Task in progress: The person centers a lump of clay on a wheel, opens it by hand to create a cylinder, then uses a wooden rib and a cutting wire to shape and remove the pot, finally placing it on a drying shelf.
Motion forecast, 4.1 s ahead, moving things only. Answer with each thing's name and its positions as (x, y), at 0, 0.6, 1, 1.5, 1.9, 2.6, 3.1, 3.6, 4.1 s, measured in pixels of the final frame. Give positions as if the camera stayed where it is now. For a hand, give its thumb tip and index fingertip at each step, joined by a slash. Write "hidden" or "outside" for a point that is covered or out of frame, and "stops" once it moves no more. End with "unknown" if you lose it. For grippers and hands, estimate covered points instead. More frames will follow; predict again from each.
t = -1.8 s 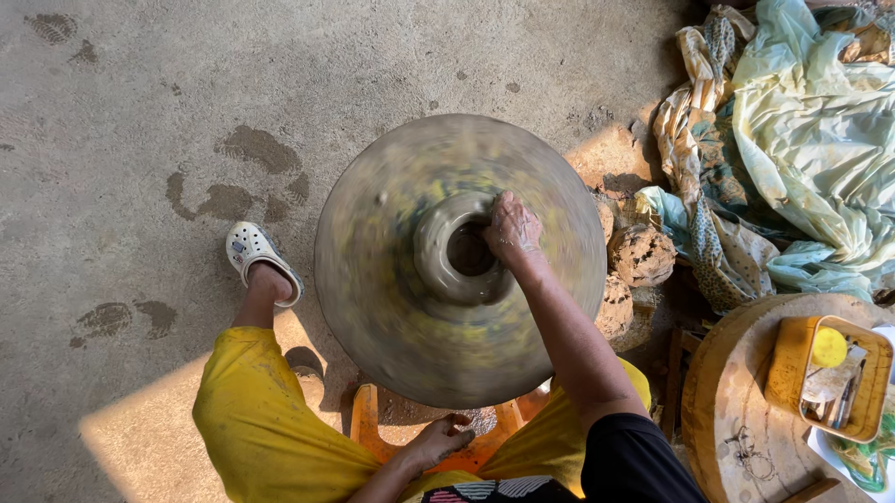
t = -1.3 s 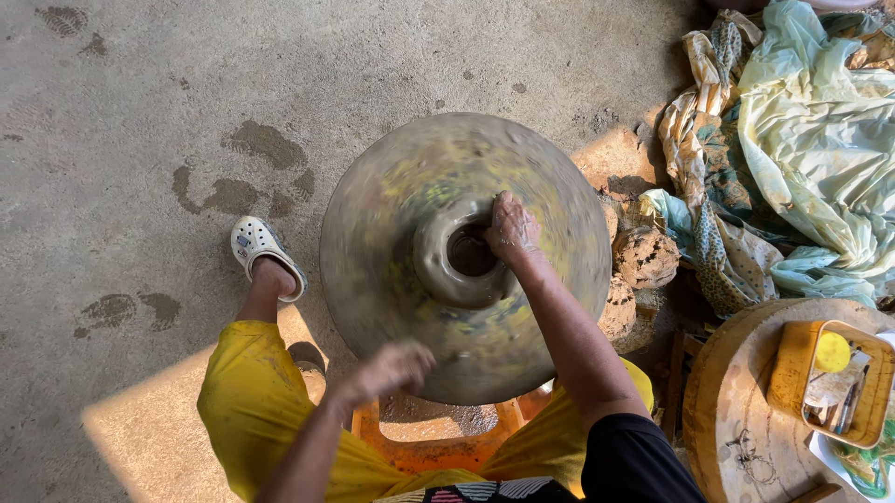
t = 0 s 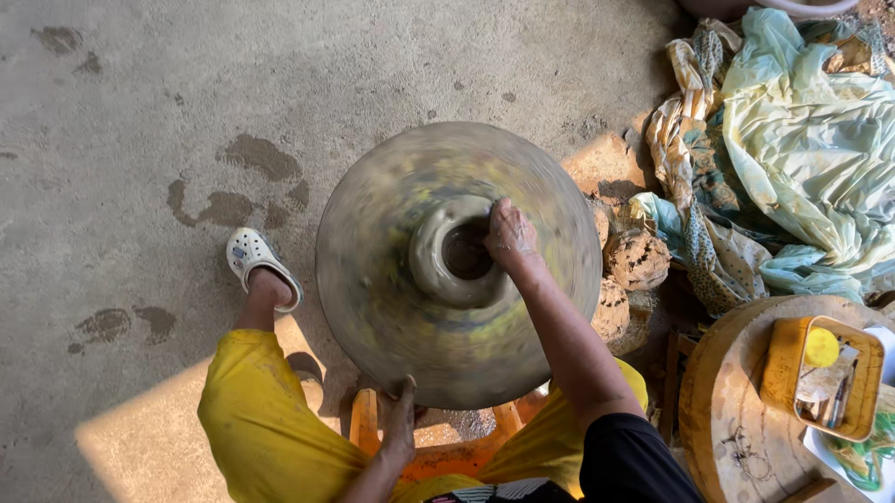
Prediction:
left hand: (411, 378)/(387, 378) (363, 325)/(344, 326) (297, 219)/(292, 217) (327, 291)/(286, 297) (368, 343)/(341, 338) (387, 362)/(379, 358) (395, 363)/(365, 360) (316, 247)/(294, 246) (324, 250)/(272, 242)

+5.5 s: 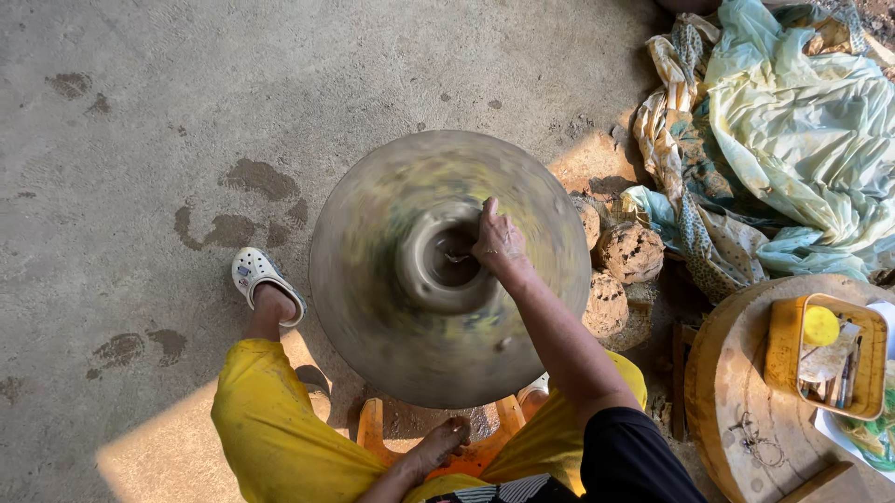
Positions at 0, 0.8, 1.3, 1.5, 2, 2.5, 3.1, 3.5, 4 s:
red cloth strip: hidden hidden (595, 428) (595, 428) (595, 428) (595, 428) (629, 430) (652, 431) (559, 455)
left hand: (433, 423)/(421, 406) (418, 431)/(418, 413) (409, 436)/(409, 413) (395, 436)/(395, 408) (384, 452)/(387, 420) (402, 435)/(406, 401) (384, 438)/(388, 404) (387, 435)/(391, 403) (344, 405)/(347, 367)
right hand: (479, 243)/(491, 210) (644, 170)/(644, 170) (619, 258)/(613, 254) (598, 375)/(595, 372) (552, 444)/(556, 438) (543, 491)/(575, 472) (542, 393)/(549, 392) (636, 436)/(629, 426) (545, 455)/(539, 451)

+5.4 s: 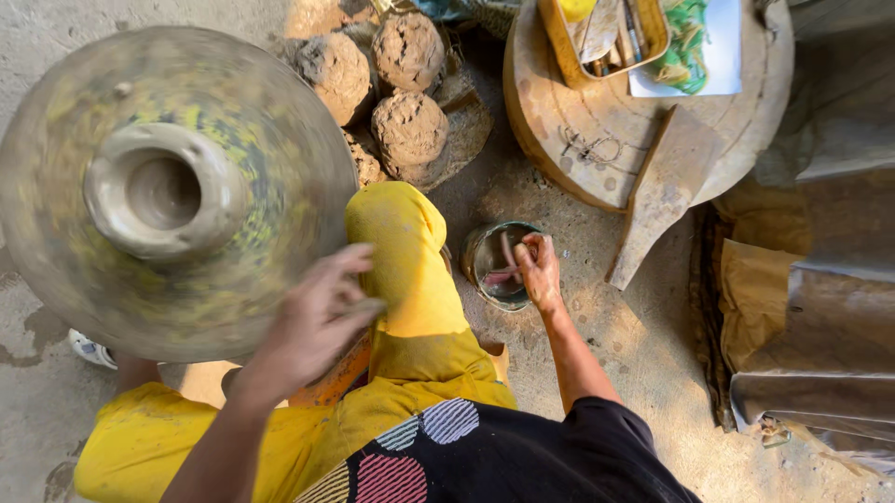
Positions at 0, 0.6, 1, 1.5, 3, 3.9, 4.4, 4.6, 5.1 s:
round pottery wheel: (176, 196) (176, 196) (176, 196) (176, 196) (176, 196) (222, 204) (227, 197) (219, 194) (216, 194)
red cloth strip: (506, 265) (594, 280) (621, 242) (539, 231) (151, 94) (221, 171) (215, 169) stops
left hand: (373, 314)/(364, 254) (582, 278)/(592, 269) (628, 242)/(634, 230) (659, 133)/(666, 115) (203, 311)/(196, 321) (216, 313)/(213, 331) (143, 285)/(146, 293) (246, 313)/(251, 325) (131, 277)/(111, 290)
right hand: (524, 248)/(531, 242) (547, 295)/(553, 283) (519, 281)/(514, 270) (554, 255)/(553, 247) outside (235, 155)/(241, 123) (230, 154)/(234, 121) stops

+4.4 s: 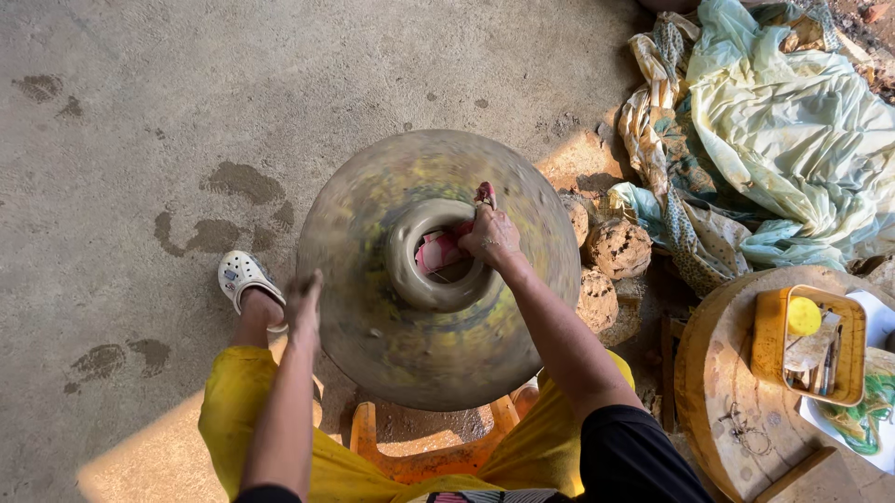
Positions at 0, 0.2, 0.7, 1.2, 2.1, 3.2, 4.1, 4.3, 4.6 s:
left hand: (313, 277)/(297, 278) (363, 352)/(344, 358) (315, 268)/(283, 262) (303, 235)/(269, 223) (340, 339)/(319, 340) (316, 296)/(299, 299) (469, 417)/(466, 416) (468, 449)/(462, 447) (361, 288)/(344, 287)

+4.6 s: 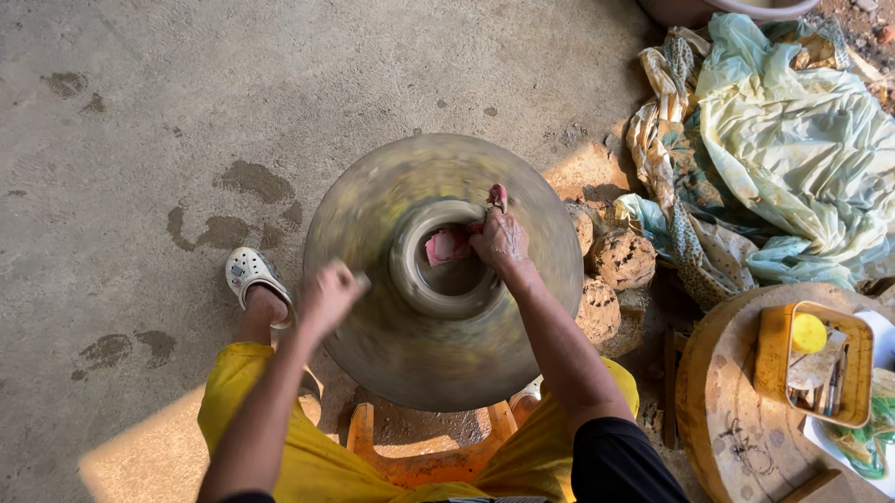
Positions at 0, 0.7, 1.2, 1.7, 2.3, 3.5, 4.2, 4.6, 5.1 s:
left hand: (364, 285)/(348, 283) (474, 441)/(471, 435) (316, 237)/(300, 232) (489, 431)/(488, 430) (484, 442)/(480, 437) (341, 230)/(324, 223) (307, 235)/(280, 226) (388, 368)/(363, 373) (324, 293)/(316, 297)
right hand: (475, 237)/(491, 225) (477, 236)/(492, 224) (478, 236)/(493, 224) (481, 233)/(494, 221) (482, 233)/(497, 220) (484, 235)/(497, 210) (490, 233)/(502, 210) (486, 227)/(494, 199) (490, 233)/(499, 213)

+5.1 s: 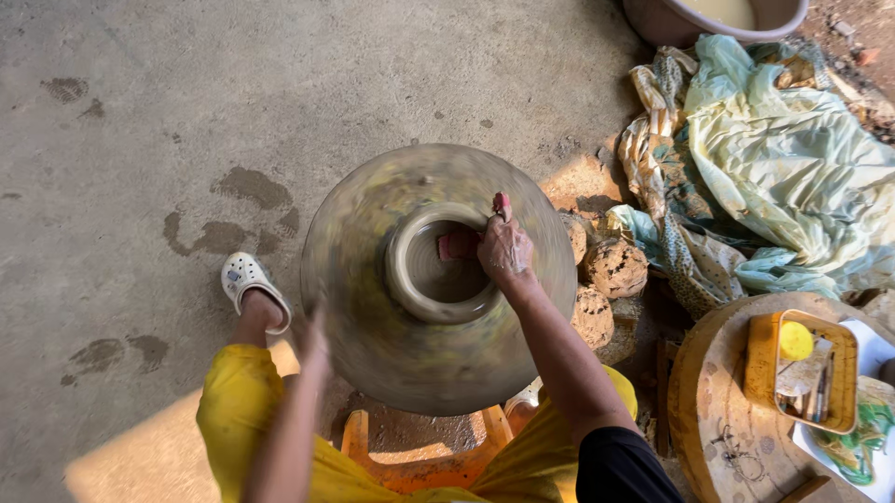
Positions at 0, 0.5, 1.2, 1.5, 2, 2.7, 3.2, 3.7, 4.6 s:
red cloth strip: (463, 245) (467, 240) (469, 240) (466, 237) (469, 233) (476, 228) stops
left hand: (326, 297)/(317, 301) (449, 407)/(449, 407) (358, 317)/(344, 316) (442, 404)/(443, 403) (322, 271)/(289, 276) (348, 337)/(353, 336) (432, 391)/(432, 392) (384, 364)/(372, 364) (355, 334)/(348, 328)
right hand: (489, 238)/(499, 218) (496, 229)/(503, 200) (496, 229)/(503, 210) (494, 226)/(500, 205) (494, 225)/(500, 208) (498, 218)/(505, 190) (500, 223)/(505, 207) (501, 224)/(508, 198) (501, 225)/(511, 196)

